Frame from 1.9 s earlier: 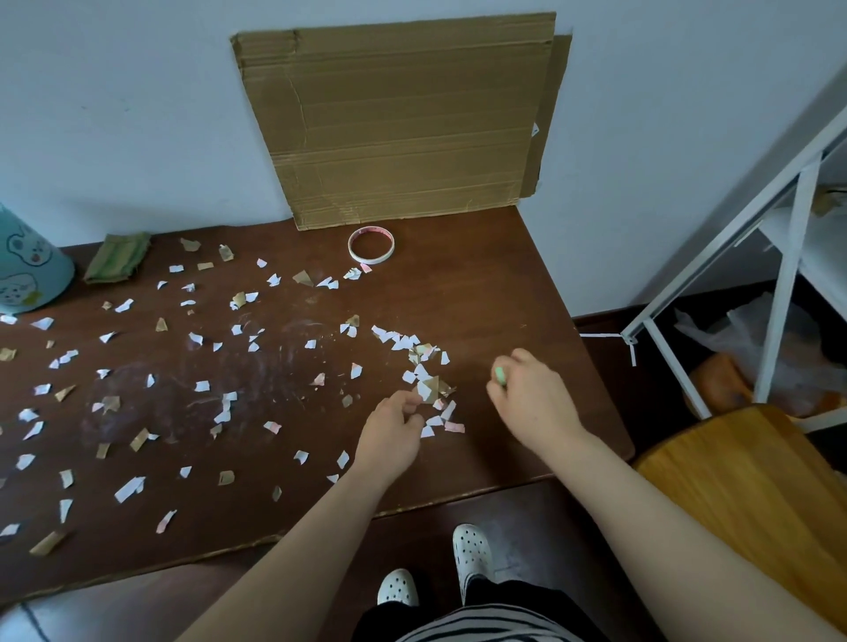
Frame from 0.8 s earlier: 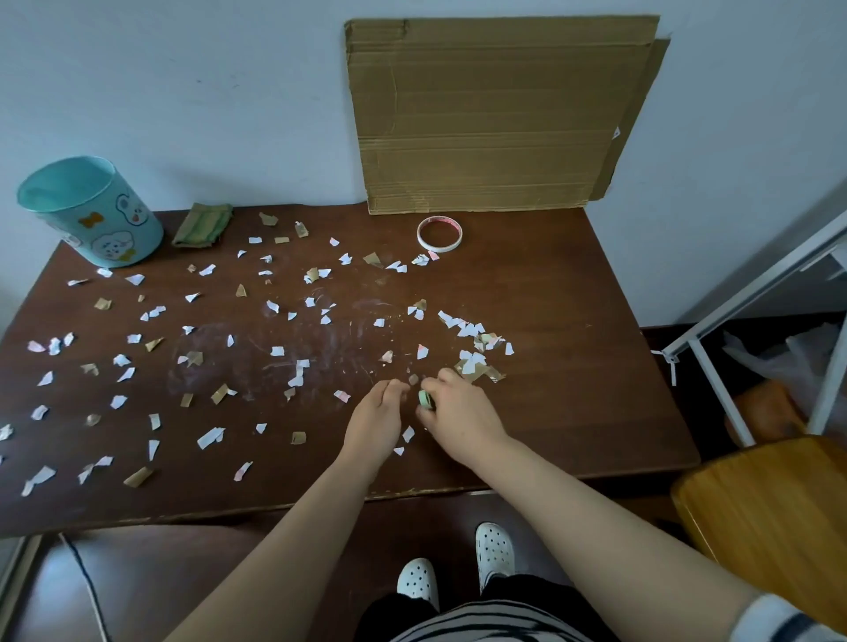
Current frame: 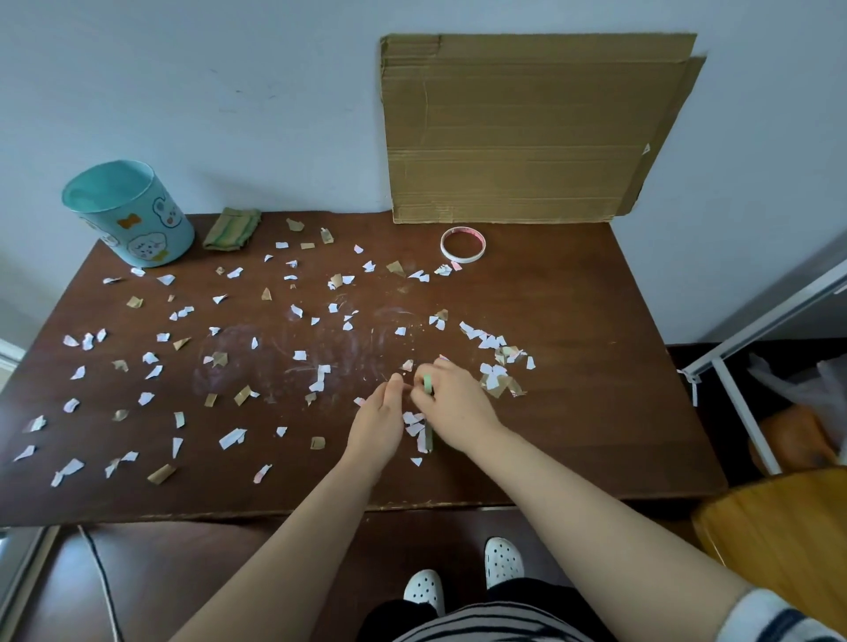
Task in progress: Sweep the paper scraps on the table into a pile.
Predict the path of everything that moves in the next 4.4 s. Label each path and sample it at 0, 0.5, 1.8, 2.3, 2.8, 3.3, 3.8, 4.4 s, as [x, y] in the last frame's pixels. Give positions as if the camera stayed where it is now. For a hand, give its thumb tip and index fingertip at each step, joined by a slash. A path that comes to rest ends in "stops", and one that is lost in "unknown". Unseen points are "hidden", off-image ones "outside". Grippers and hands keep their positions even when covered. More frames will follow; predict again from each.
small green hand brush: [427, 389] [547, 367] [525, 328] [471, 334] [520, 313] [510, 283] [477, 288] [485, 260]
pile of white and brown paper scraps: [495, 363] [495, 363] [493, 342] [452, 328] [436, 358] stops
left hand: [390, 374]/[414, 384] [442, 354]/[462, 371] [439, 337]/[457, 356] [440, 326]/[455, 346] [444, 322]/[460, 342] [438, 307]/[452, 326] [419, 301]/[433, 318] [450, 249]/[451, 250]
right hand: [414, 385]/[424, 400] [537, 362]/[540, 376] [522, 326]/[520, 328] [467, 329]/[469, 337] [516, 308]/[517, 320] [507, 278]/[508, 287] [475, 275]/[478, 295] [483, 265]/[483, 259]

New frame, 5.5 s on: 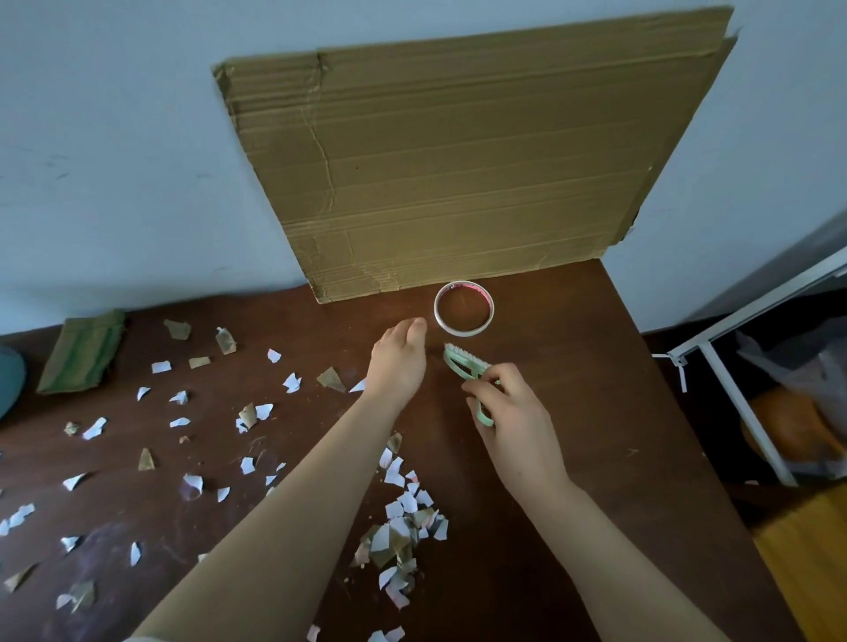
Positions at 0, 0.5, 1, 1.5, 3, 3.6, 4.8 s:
small green hand brush: [471, 376] [404, 350] [354, 406] [312, 472] [271, 442] [279, 423] [292, 421]
left hand: [414, 322]/[435, 337] [339, 406]/[351, 399] [304, 471]/[327, 462] [265, 489]/[296, 472] [254, 468]/[263, 458] [257, 460]/[267, 451] [277, 453]/[283, 445]
right hand: [473, 412]/[465, 390] [409, 356]/[402, 341] [353, 409]/[351, 403] [308, 472]/[308, 459] [268, 442]/[269, 435] [275, 424]/[277, 422] [287, 414]/[294, 421]

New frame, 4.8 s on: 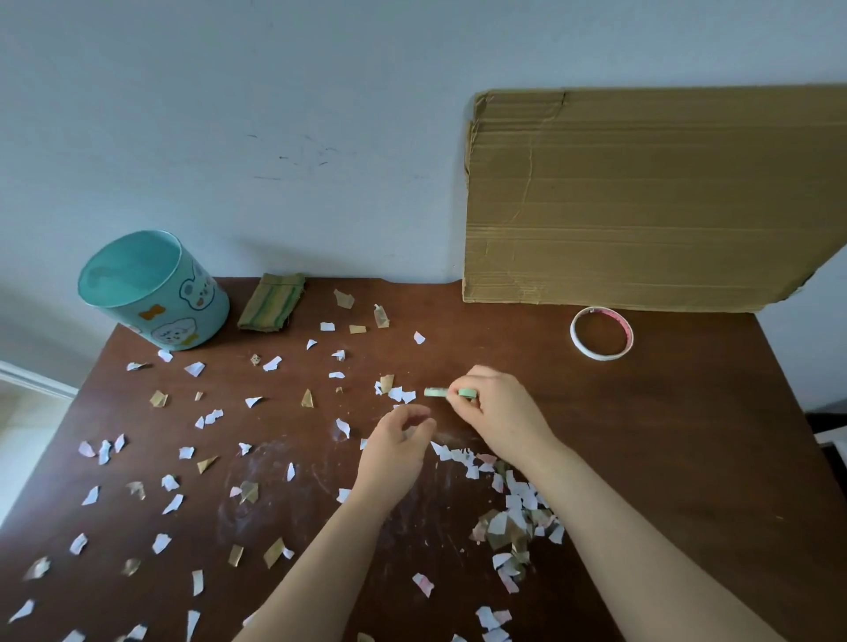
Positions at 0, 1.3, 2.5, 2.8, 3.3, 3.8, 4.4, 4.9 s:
small green hand brush: [447, 393] [420, 371] [377, 304] [389, 310] [412, 332] [404, 311] [398, 308] [398, 315]
left hand: [428, 417]/[433, 412] [393, 382]/[398, 374] [375, 368]/[378, 362] [375, 367]/[378, 361] [382, 357]/[385, 337] [378, 332]/[380, 308] [355, 351]/[363, 327] [357, 334]/[360, 323]
right hand: [447, 385]/[446, 394] [428, 361]/[425, 373] [386, 298]/[384, 304] [401, 299]/[394, 308] [424, 336]/[416, 336] [418, 333]/[408, 322] [420, 321]/[409, 311] [429, 331]/[415, 322]

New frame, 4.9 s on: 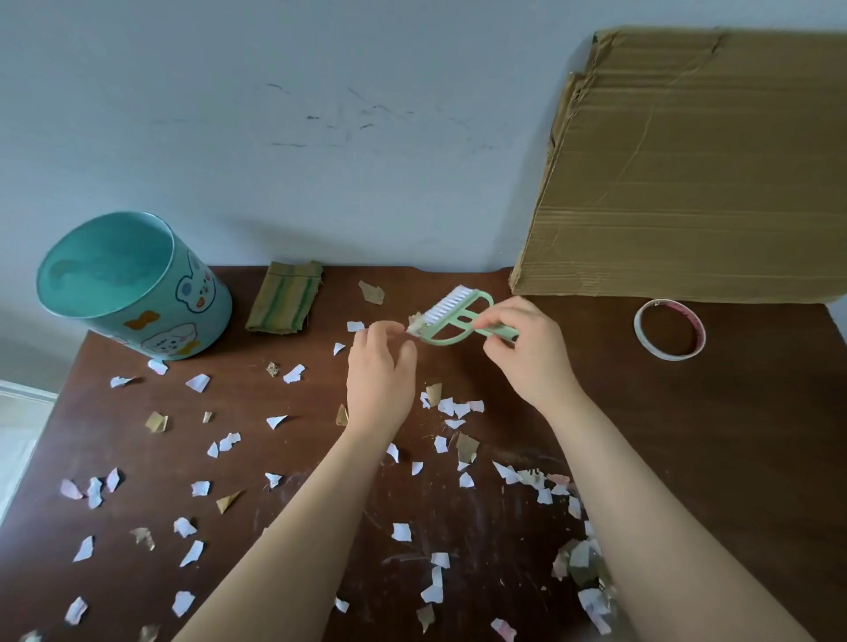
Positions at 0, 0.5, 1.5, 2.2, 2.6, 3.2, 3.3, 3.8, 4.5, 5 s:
small green hand brush: [453, 318] [480, 354] [483, 344] [383, 283] [410, 283] [392, 270] [387, 285] [365, 292] [386, 293] [410, 285]
left hand: [402, 340]/[403, 326] [428, 360]/[429, 358] [417, 369]/[410, 372] [403, 383]/[403, 374] [400, 379]/[404, 373] [394, 387]/[399, 381] [390, 391]/[396, 385] [386, 397]/[392, 391] [367, 388]/[368, 411] [386, 386]/[392, 391]
right hand: [492, 336]/[475, 325] [522, 373]/[511, 364] [508, 339]/[509, 337] [395, 278]/[395, 282] [428, 269]/[422, 274] [403, 268]/[402, 266] [397, 281]/[397, 283] [379, 286]/[376, 289] [394, 288]/[392, 289] [421, 286]/[418, 284]

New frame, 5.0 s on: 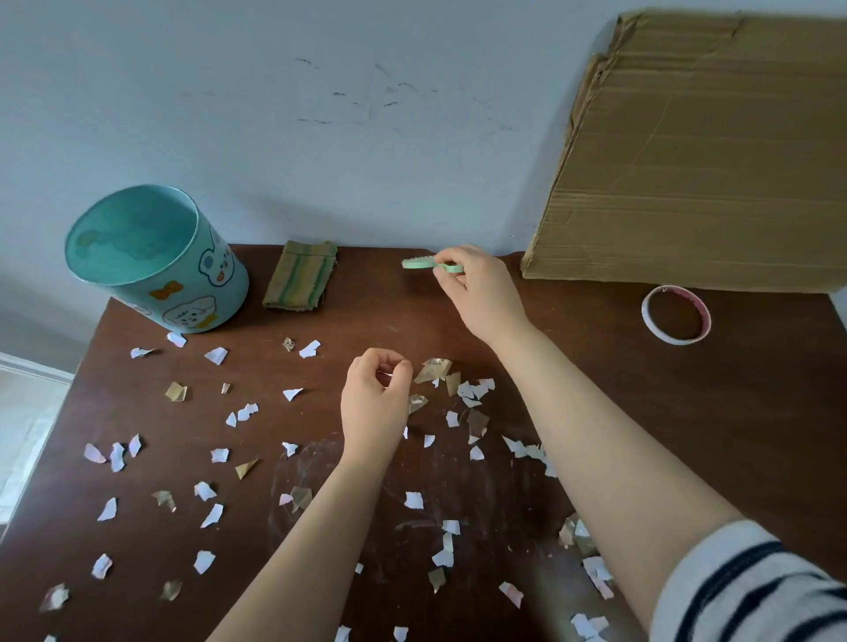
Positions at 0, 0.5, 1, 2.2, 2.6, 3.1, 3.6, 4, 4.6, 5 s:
small green hand brush: [426, 263] [465, 342] [482, 380] [553, 365] [526, 416] [514, 442] [519, 463] [579, 459] [670, 468] [690, 483]
left hand: [401, 360]/[408, 365] [414, 380]/[416, 378] [440, 421]/[435, 416] [464, 431]/[463, 427] [480, 438]/[476, 432] [480, 478]/[479, 473] [489, 499]/[488, 492] [523, 509]/[522, 500] [566, 521]/[565, 518] [569, 526]/[564, 516]
right hand: [437, 264]/[434, 263] [483, 334]/[475, 342] [502, 370]/[492, 377] [572, 367]/[561, 375] [540, 409]/[530, 412] [527, 439]/[522, 437] [532, 452]/[526, 456] [591, 456]/[580, 453] [736, 436]/[710, 443] [729, 431]/[708, 453]

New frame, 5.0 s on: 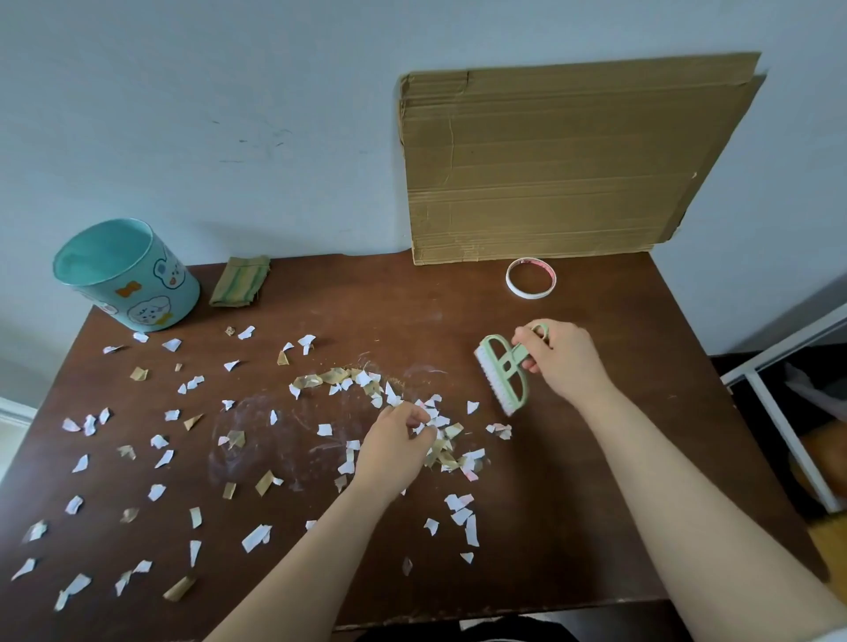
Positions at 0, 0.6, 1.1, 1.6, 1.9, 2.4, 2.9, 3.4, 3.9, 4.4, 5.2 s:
small green hand brush: [504, 371] [476, 394] [441, 407] [448, 428] [516, 436] [479, 439] [489, 433] [510, 450] [485, 450] [490, 434] [434, 439]
pile of white and brown paper scraps: [443, 434] [443, 434] [418, 432] [411, 428] [393, 423] stops
left hand: [431, 421]/[429, 416] [423, 434]/[424, 427] [416, 435]/[418, 430] [419, 459]/[414, 451] [425, 460]/[424, 455] [397, 479]/[398, 477] [403, 487]/[403, 481] [451, 491]/[450, 485] [461, 484]/[460, 477] [443, 476]/[443, 466] [415, 467]/[411, 448]
right hand: [520, 328]/[514, 348] [471, 357]/[478, 376] [434, 368]/[452, 400] [432, 392]/[448, 418] [492, 390]/[496, 404] [477, 396]/[477, 414] [518, 408]/[505, 414] [555, 446]/[548, 446] [524, 439]/[520, 444] [528, 423]/[524, 425] [477, 414]/[470, 416]

